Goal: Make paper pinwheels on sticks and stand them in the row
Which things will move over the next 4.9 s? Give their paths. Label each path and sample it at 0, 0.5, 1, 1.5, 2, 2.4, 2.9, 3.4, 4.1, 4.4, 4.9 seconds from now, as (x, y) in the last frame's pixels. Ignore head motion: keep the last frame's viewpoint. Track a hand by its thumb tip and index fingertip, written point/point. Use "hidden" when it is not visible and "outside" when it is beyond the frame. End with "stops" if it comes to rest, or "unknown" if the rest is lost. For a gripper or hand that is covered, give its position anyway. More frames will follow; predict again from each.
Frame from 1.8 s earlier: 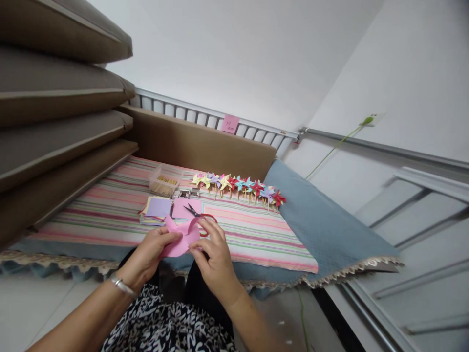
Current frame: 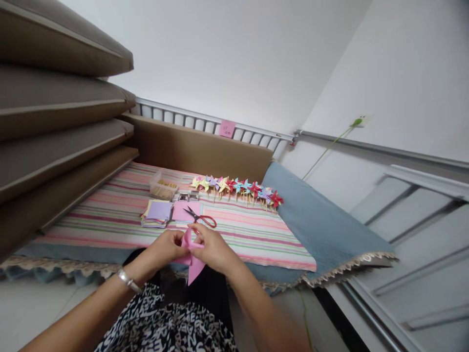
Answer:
pink paper pinwheel: (192, 254) (188, 239) (180, 240) (181, 240) (183, 241) (182, 244) (183, 244) (183, 245) (178, 240) (175, 241) (163, 239)
left hand: (193, 251)/(190, 248) (195, 238)/(197, 237) (184, 236)/(182, 237) (184, 237)/(184, 235) (188, 241)/(187, 241) (190, 243)/(189, 241) (191, 244)/(189, 242) (191, 245)/(192, 242) (182, 238)/(182, 240) (180, 237)/(179, 240) unknown
right hand: (195, 250)/(186, 227) (193, 238)/(196, 219) (195, 245)/(198, 225) (201, 252)/(190, 247) (194, 245)/(190, 246) (193, 245)/(190, 249) (195, 245)/(191, 248) (194, 244)/(191, 247) (182, 241)/(183, 243) (178, 244)/(181, 244) (204, 222)/(203, 216)

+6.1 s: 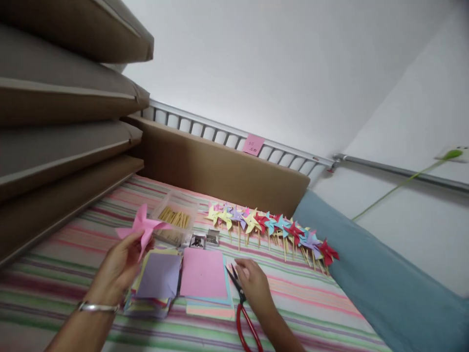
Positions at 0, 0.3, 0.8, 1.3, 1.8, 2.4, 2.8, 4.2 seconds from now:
pink paper pinwheel: (144, 228) (123, 225) (135, 231) (139, 233) (142, 235) (151, 242) (152, 244) (172, 262)
left hand: (146, 235)/(144, 231) (123, 230)/(119, 228) (132, 236)/(129, 235) (139, 236)/(132, 240) (144, 239)/(137, 239) (152, 247)/(148, 246) (154, 248)/(149, 249) (177, 259)/(181, 257)
right hand: (240, 265)/(234, 262) (209, 236)/(206, 240) (196, 241)/(199, 239) (198, 239)/(198, 242) (204, 264)/(206, 266) (214, 274)/(214, 278) unknown

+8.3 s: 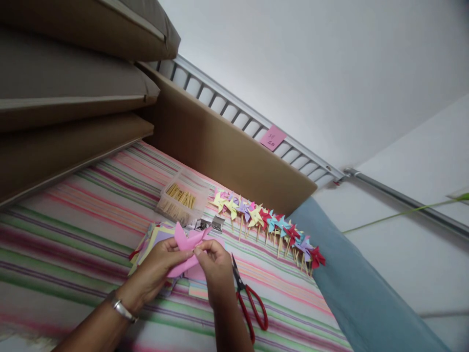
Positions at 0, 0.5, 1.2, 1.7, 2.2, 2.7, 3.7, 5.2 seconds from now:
pink paper pinwheel: (188, 249) (187, 247) (186, 247) (185, 247) (184, 247) (185, 247) (159, 225) (157, 222)
left hand: (198, 250)/(199, 243) (197, 248)/(199, 243) (196, 248)/(199, 241) (194, 249)/(196, 240) (193, 250)/(196, 241) (194, 249)/(198, 239) (168, 224)/(165, 225) (163, 221)/(166, 221)
right hand: (198, 248)/(199, 252) (195, 247)/(198, 252) (194, 247)/(195, 251) (194, 248)/(194, 251) (193, 248)/(193, 251) (194, 248)/(198, 242) (199, 249)/(205, 231) (195, 190)/(194, 190)

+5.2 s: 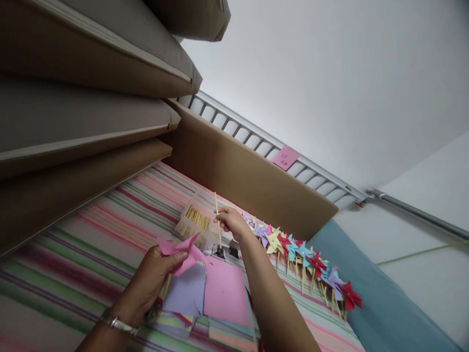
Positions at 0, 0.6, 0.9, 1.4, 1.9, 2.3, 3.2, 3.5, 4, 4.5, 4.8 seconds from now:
pink paper pinwheel: (184, 252) (238, 337) outside (239, 342) (229, 332) (230, 334) (233, 332) (232, 329) (231, 327) (226, 322) (203, 317)
wooden stick: (218, 220) (251, 318) (258, 328) (246, 320) (247, 327) (247, 329) (256, 342) (255, 341) (258, 349) (255, 349) outside
left hand: (190, 252)/(192, 250) (240, 336)/(234, 339) outside (238, 334)/(236, 338) (239, 335)/(236, 338) (236, 336)/(236, 340) (235, 334)/(231, 338) (237, 336)/(231, 340) (228, 327)/(228, 337) (234, 324)/(226, 331) (213, 320)/(203, 298)
right hand: (215, 214)/(213, 214) (256, 329)/(253, 335) (263, 341)/(260, 344) (258, 337)/(249, 336) (254, 341)/(247, 340) (253, 343)/(248, 342) (259, 340)/(256, 343) (260, 341)/(255, 342) (258, 345)/(255, 351) (251, 344)/(247, 351) outside

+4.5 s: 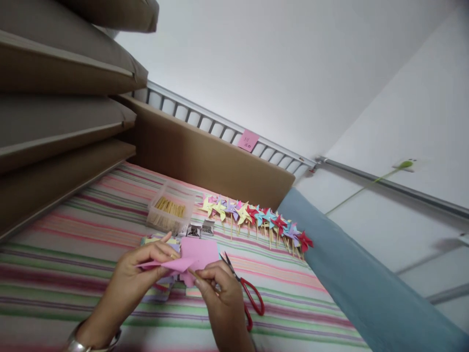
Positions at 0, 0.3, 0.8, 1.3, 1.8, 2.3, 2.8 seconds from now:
pink paper pinwheel: (174, 266) (155, 267) (171, 321) outside outside outside (249, 335)
wooden stick: (196, 277) (188, 292) outside outside outside outside outside
left hand: (176, 263)/(171, 270) (159, 264)/(154, 255) (183, 333)/(174, 302) outside/(214, 342) outside/(201, 320) outside outside
right hand: (197, 278)/(193, 281) (197, 293)/(188, 296) outside outside outside outside outside

